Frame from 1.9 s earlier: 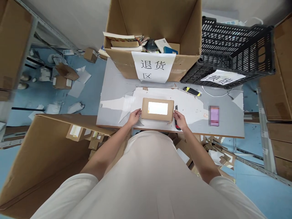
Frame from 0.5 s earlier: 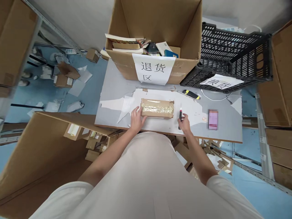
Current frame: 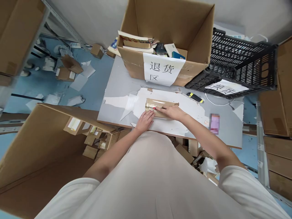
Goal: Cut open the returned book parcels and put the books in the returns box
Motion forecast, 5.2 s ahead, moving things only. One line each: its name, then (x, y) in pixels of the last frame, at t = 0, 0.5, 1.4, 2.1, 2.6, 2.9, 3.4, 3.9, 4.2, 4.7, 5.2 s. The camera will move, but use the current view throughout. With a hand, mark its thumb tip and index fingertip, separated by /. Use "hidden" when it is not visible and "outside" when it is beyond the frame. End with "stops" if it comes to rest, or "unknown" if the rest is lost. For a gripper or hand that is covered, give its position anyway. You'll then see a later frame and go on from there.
small cardboard parcel: (161, 109) (161, 110) (161, 110) (163, 109) (162, 109) (163, 109) (162, 109) (165, 106) (164, 104) (160, 108) (160, 108)
red and black utility knife: (160, 109) (158, 108) (174, 112) (190, 120) (189, 121) (188, 121) (188, 119) (183, 137) (181, 123) (171, 118) (171, 126)
left hand: (153, 121)/(156, 114) (153, 122)/(156, 115) (152, 122)/(155, 115) (160, 121)/(158, 110) (163, 120)/(158, 101) (163, 120)/(158, 102) (162, 119)/(158, 101) (165, 116)/(159, 99) (164, 113)/(154, 98) (154, 115)/(151, 106) (159, 100)/(159, 92)
right hand: (165, 112)/(155, 107) (164, 111)/(153, 108) (180, 115)/(169, 112) (193, 125)/(190, 116) (188, 123)/(186, 114) (187, 122)/(186, 114) (188, 122)/(185, 115) (184, 143)/(183, 134) (181, 124)/(182, 119) (171, 118)/(170, 116) (171, 124)/(170, 125)

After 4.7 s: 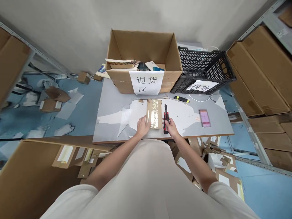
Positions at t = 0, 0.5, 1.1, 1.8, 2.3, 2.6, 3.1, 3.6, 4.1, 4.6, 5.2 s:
small cardboard parcel: (154, 114) (154, 114) (152, 115) (153, 114) (153, 115) (152, 114) (154, 121) stops
red and black utility knife: (166, 119) (167, 127) (173, 112) (173, 119) (174, 129) (179, 120) (172, 117) (171, 124) (173, 115) (152, 120) (150, 120)
left hand: (150, 121)/(146, 114) (151, 107)/(150, 100) (144, 122)/(137, 110) (154, 123)/(151, 107) (154, 123)/(151, 106) (149, 122)/(140, 105) (141, 120)/(141, 119) (144, 132)/(141, 124) (145, 122)/(141, 119) (149, 128)/(152, 126) (149, 128)/(151, 126)
right hand: (165, 120)/(164, 118) (167, 126)/(167, 127) (172, 114)/(172, 113) (175, 123)/(173, 115) (176, 134)/(174, 126) (175, 125)/(177, 121) (167, 118)/(171, 118) (166, 128)/(169, 126) (168, 117)/(171, 118) (157, 122)/(152, 118) (157, 121)/(150, 118)

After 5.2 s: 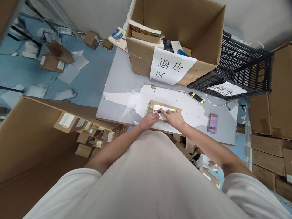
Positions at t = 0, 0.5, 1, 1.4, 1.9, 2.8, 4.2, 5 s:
small cardboard parcel: (164, 113) (165, 113) (165, 113) (166, 113) (165, 112) (168, 108) (167, 104) (167, 108)
red and black utility knife: (161, 112) (190, 122) (195, 128) (196, 130) (193, 125) (200, 131) (204, 107) (203, 115)
left hand: (158, 120)/(160, 118) (157, 120)/(160, 119) (158, 120)/(162, 116) (161, 121)/(165, 104) (162, 121)/(164, 104) (166, 118)/(162, 101) (155, 101)/(150, 99) (163, 116)/(163, 98)
right hand: (169, 116)/(161, 110) (195, 127)/(184, 119) (191, 131)/(191, 123) (187, 129)/(186, 122) (187, 129)/(185, 121) (185, 129)/(186, 125) (183, 110)/(182, 109) (187, 123)/(187, 114)

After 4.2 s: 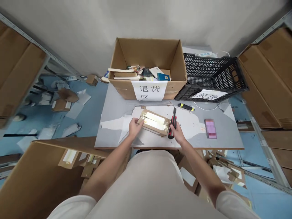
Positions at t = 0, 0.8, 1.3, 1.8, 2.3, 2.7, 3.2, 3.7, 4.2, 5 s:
red and black utility knife: (173, 123) (179, 130) (181, 130) (182, 137) (180, 131) (180, 142) stops
left hand: (143, 122)/(139, 121) (154, 134)/(151, 117) (155, 134)/(150, 117) (155, 134)/(150, 117) (154, 136)/(152, 128) (156, 143)/(153, 131) (150, 140)/(150, 126) (140, 132)/(141, 117) (148, 129)/(148, 131) (144, 137)/(140, 116)
right hand: (170, 125)/(170, 123) (178, 136)/(177, 127) (179, 135)/(175, 126) (182, 141)/(178, 131) (179, 137)/(179, 129) (163, 125)/(162, 117) (165, 116)/(168, 108) (165, 134)/(160, 131) (164, 130)/(163, 132) (174, 127)/(169, 124)

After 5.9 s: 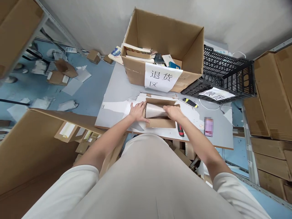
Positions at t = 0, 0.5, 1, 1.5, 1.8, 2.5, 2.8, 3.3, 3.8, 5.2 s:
white wrapping sheet: (156, 111) (176, 97) (159, 113) (105, 66) (121, 105) (122, 114) stops
yellow book with green title panel: hidden hidden (158, 101) (183, 100) (180, 107) (167, 118) (171, 113) (180, 116) (173, 109) (171, 109)
left hand: (149, 121)/(146, 101) (166, 136)/(160, 107) (158, 110)/(158, 97) (93, 95)/(93, 91) (118, 112)/(113, 107) (157, 114)/(157, 113) (157, 120)/(157, 116) (170, 123)/(174, 123) (163, 124)/(162, 118) (160, 123)/(162, 121)
right hand: (168, 112)/(164, 111) (187, 108)/(184, 97) (181, 116)/(180, 103) (191, 113)/(191, 106) (189, 118)/(187, 113) (187, 111)/(182, 100) (192, 104)/(186, 100) (191, 102)/(185, 92) (195, 98)/(191, 95) (195, 94)/(187, 94)

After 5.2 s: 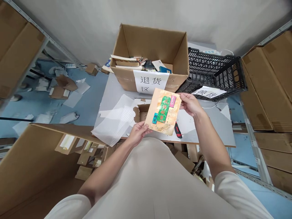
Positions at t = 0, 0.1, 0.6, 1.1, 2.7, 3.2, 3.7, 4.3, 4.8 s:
small cardboard parcel: (142, 113) (142, 113) (142, 113) (142, 113) (229, 155) (231, 217) outside outside (250, 206)
white wrapping sheet: (114, 121) (114, 121) (114, 121) (115, 120) (189, 140) (210, 174) (218, 187) (238, 192) hidden
yellow book with green title panel: (163, 111) (163, 111) (155, 68) (136, 58) hidden hidden hidden hidden hidden
left hand: (150, 125)/(152, 124) (150, 125)/(152, 123) (134, 117)/(136, 116) (126, 129)/(122, 120) (192, 151)/(192, 138) (213, 189)/(212, 182) (213, 200)/(221, 197) (201, 170)/(202, 166) (194, 164)/(195, 158)
right hand: (179, 94)/(174, 95) (179, 94)/(174, 95) (172, 61)/(170, 62) unknown

